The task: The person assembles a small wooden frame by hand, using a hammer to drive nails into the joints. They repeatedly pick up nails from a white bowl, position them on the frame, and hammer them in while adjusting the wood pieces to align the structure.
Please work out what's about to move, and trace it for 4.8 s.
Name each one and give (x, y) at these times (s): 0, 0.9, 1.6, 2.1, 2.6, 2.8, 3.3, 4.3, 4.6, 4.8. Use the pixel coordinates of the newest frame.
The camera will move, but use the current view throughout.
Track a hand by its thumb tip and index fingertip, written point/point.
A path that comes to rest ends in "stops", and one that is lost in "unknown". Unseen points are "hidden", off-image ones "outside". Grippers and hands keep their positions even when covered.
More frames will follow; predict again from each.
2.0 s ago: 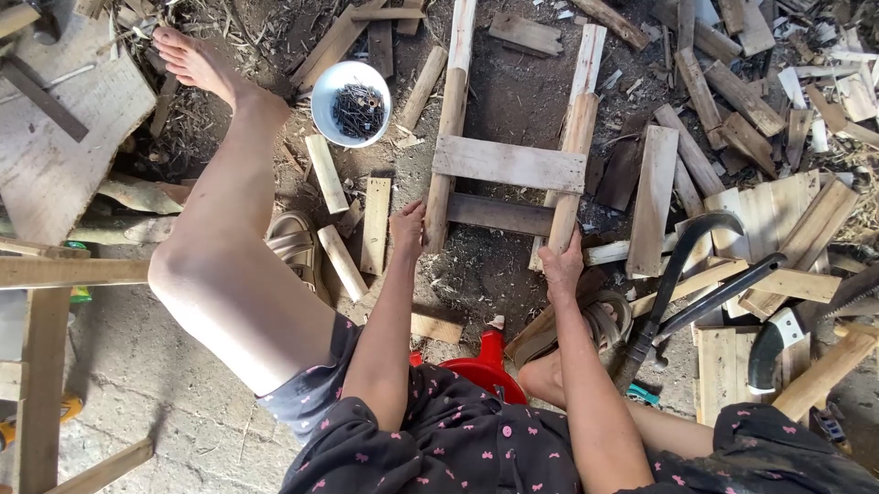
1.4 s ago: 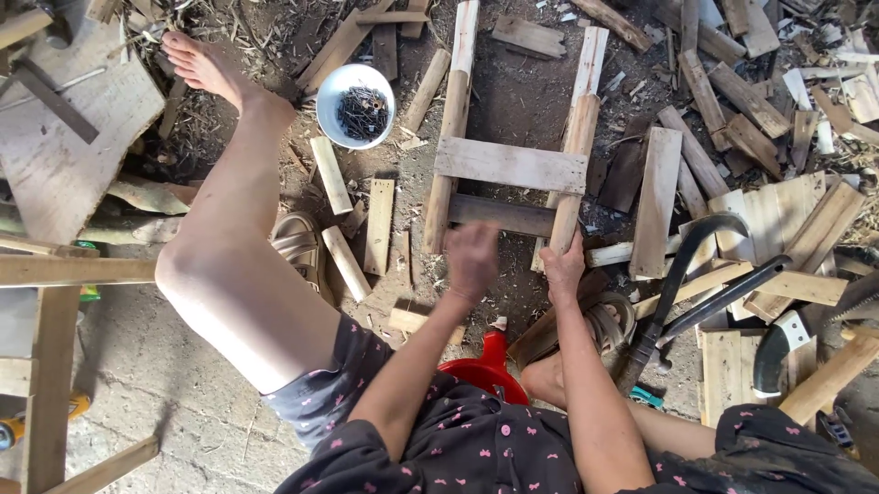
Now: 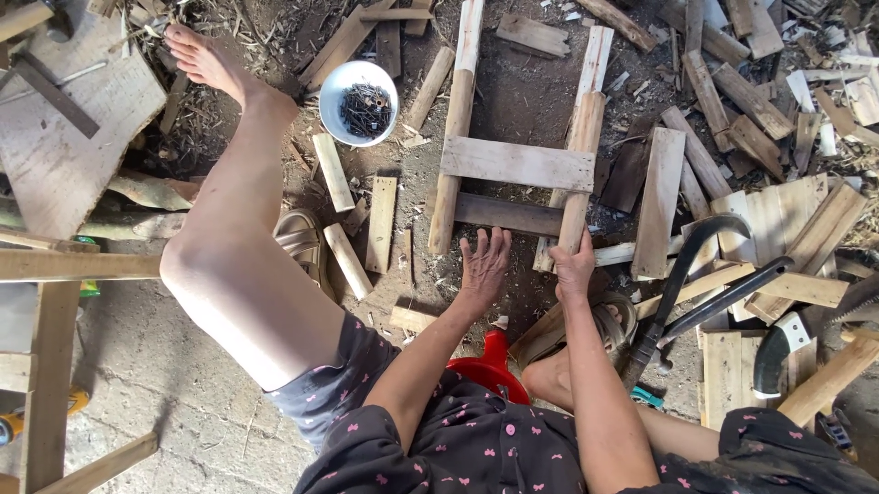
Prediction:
assembled wooden frame with two crosspieces: (515, 176) (643, 148) (806, 212) (792, 212) stops
gray-brown wooden cross slat: hidden (500, 215) (500, 215) (500, 215) (495, 210) (496, 210) (489, 209) stops
left hand: (492, 265)/(503, 231) (496, 257)/(507, 230) (494, 269)/(513, 226) (491, 266)/(510, 229) (487, 225)/(500, 203) (413, 155)/(414, 147) (360, 127)/(352, 113) (352, 106)/(346, 98) (191, 60)/(167, 33) (345, 106)/(345, 98)
right hand: (547, 249)/(581, 217) (630, 239)/(682, 227) (759, 269)/(816, 290) (530, 229)/(520, 214) (513, 235)/(511, 214) (511, 233)/(508, 213) stops

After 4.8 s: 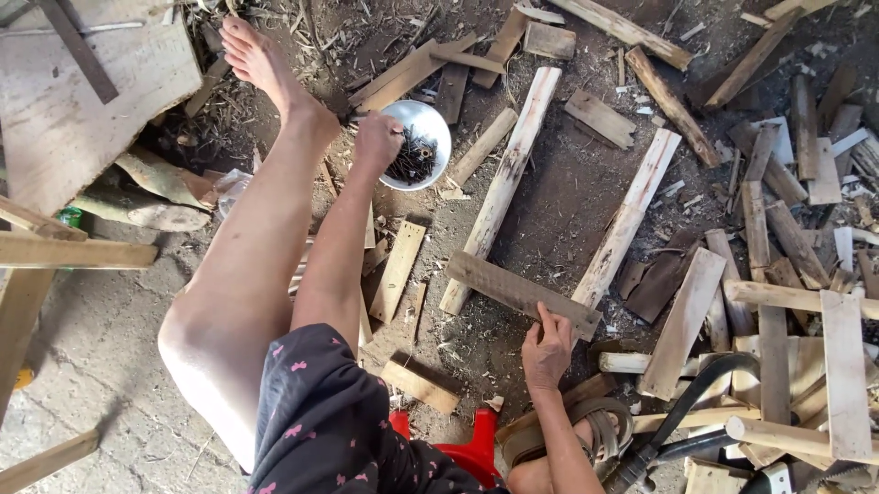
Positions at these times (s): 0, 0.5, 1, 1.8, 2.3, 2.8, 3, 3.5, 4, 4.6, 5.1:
black-handled claw hammer: (692, 445) (692, 445) (692, 445) (692, 445) (692, 445) (692, 445) (692, 445) (692, 445) (703, 449) outside outside
gray-brown wooden cross slat: (523, 295) (522, 294) (526, 295) (544, 323) (575, 338) (537, 309) (538, 311) (537, 310) (533, 305) stops
small metal nail: hidden hidden (421, 120) (560, 229) (625, 291) (597, 335) (597, 337) (593, 334) stops
left hand: (397, 139)/(400, 131) (418, 139)/(427, 134) (422, 128)/(426, 119) (553, 218)/(561, 214) (621, 301)/(628, 281) (592, 341)/(599, 336) (596, 341)/(601, 337) (593, 334)/(599, 334) (589, 329)/(594, 327) stops
right hand: (538, 326)/(537, 306) (536, 327)/(537, 306) (539, 327)/(540, 307) (585, 331)/(582, 314) (689, 338)/(680, 326) outside outside outside/(677, 493) (662, 442)/(687, 447) outside outside

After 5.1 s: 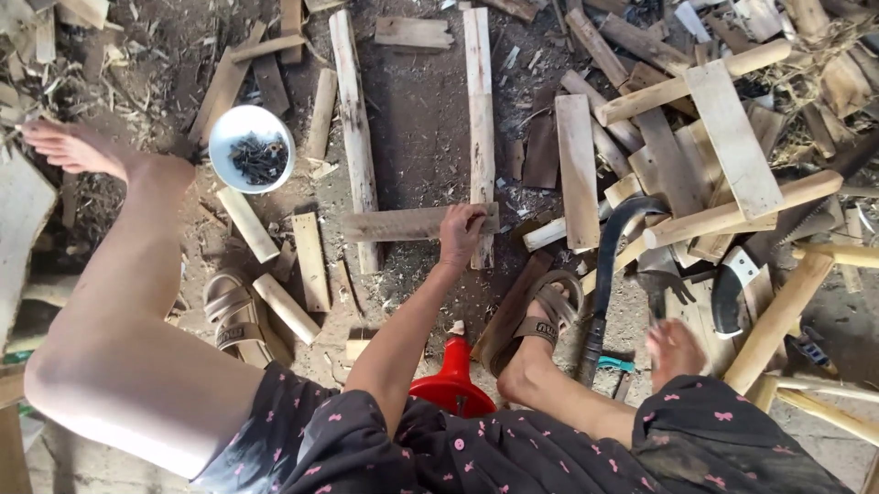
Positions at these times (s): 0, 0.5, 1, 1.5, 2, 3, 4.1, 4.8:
black-handled claw hammer: (662, 313) (629, 319) (610, 288) (514, 244) (510, 238) (512, 243) (553, 251) (575, 261)
left hand: (484, 217)/(484, 213) (488, 221)/(486, 221) (488, 219)/(488, 219) (490, 223)/(487, 222) (487, 225)/(485, 223) (488, 229)/(484, 226) (475, 252)/(475, 222) (469, 247)/(480, 221)
right hand: (676, 321)/(678, 321) (623, 316)/(629, 307) (603, 278)/(603, 288) (511, 237)/(518, 238) (508, 230)/(513, 232) (505, 237)/(512, 234) (545, 237)/(550, 243) (457, 273)/(502, 241)

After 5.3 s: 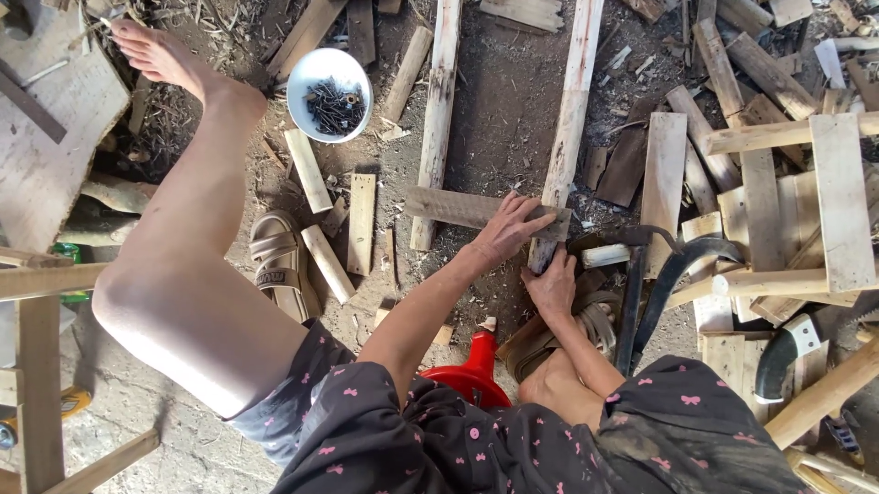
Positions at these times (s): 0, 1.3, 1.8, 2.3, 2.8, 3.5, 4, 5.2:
black-handled claw hammer: (635, 283) (626, 279) (603, 260) (621, 261) (620, 261) (598, 266) (608, 292) (596, 278)
left hand: (528, 238)/(553, 215) (529, 242)/(547, 211) (529, 242)/(543, 213) (531, 238)/(544, 207) (554, 238)/(543, 209) (544, 238)/(544, 213) stops
right hand: (526, 269)/(563, 244) (607, 286)/(632, 279) (600, 269)/(604, 267) (609, 267)/(618, 255) (614, 268)/(608, 284) (602, 273)/(594, 286) (625, 273)/(595, 280) (608, 253)/(582, 265)

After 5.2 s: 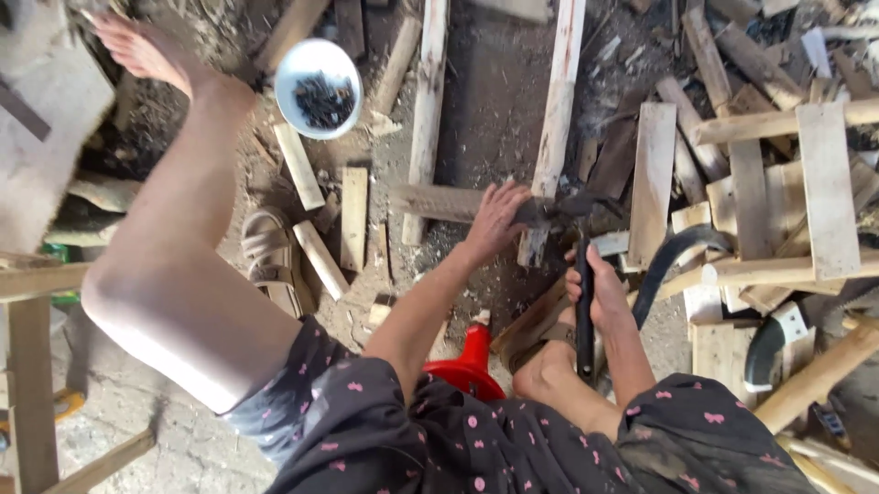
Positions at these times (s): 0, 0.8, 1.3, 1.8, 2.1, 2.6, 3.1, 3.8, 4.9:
black-handled claw hammer: (584, 268) (579, 239) (604, 268) (605, 267) (607, 267) (609, 267) (611, 263) (607, 262) (573, 248)
right hand: (595, 243)/(569, 256) (575, 248)/(575, 254) (606, 277)/(598, 293) (607, 273)/(597, 293) (609, 272)/(596, 292) (610, 271)/(597, 295) (612, 272)/(600, 290) (613, 273)/(600, 283) (572, 258)/(574, 259)

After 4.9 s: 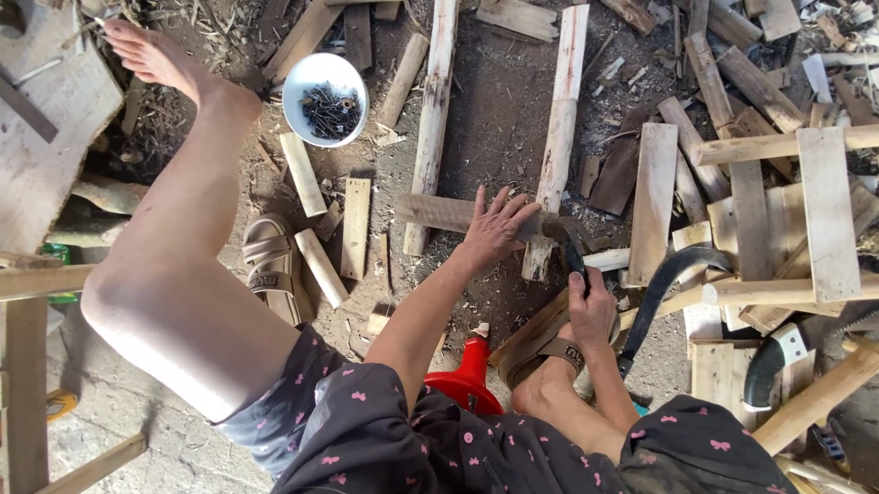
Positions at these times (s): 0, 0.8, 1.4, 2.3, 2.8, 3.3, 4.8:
black-handled claw hammer: (575, 263) (615, 275) (584, 264) (572, 253) (608, 280) (586, 259) (647, 315)
gray-brown wooden cross slat: (475, 217) (473, 218) (479, 215) (475, 212) (473, 215) (473, 218) (461, 204)
left hand: (518, 248)/(534, 205) (530, 241)/(540, 204) (525, 241)/(537, 203) (523, 239)/(536, 201) (542, 226)/(525, 209) (535, 242)/(531, 206) (544, 256)/(519, 231)
right hand: (574, 274)/(576, 274) (618, 288)/(604, 304) (585, 276)/(586, 277) (570, 264)/(579, 258) (600, 285)/(600, 297) (589, 269)/(590, 268) (641, 330)/(632, 338)

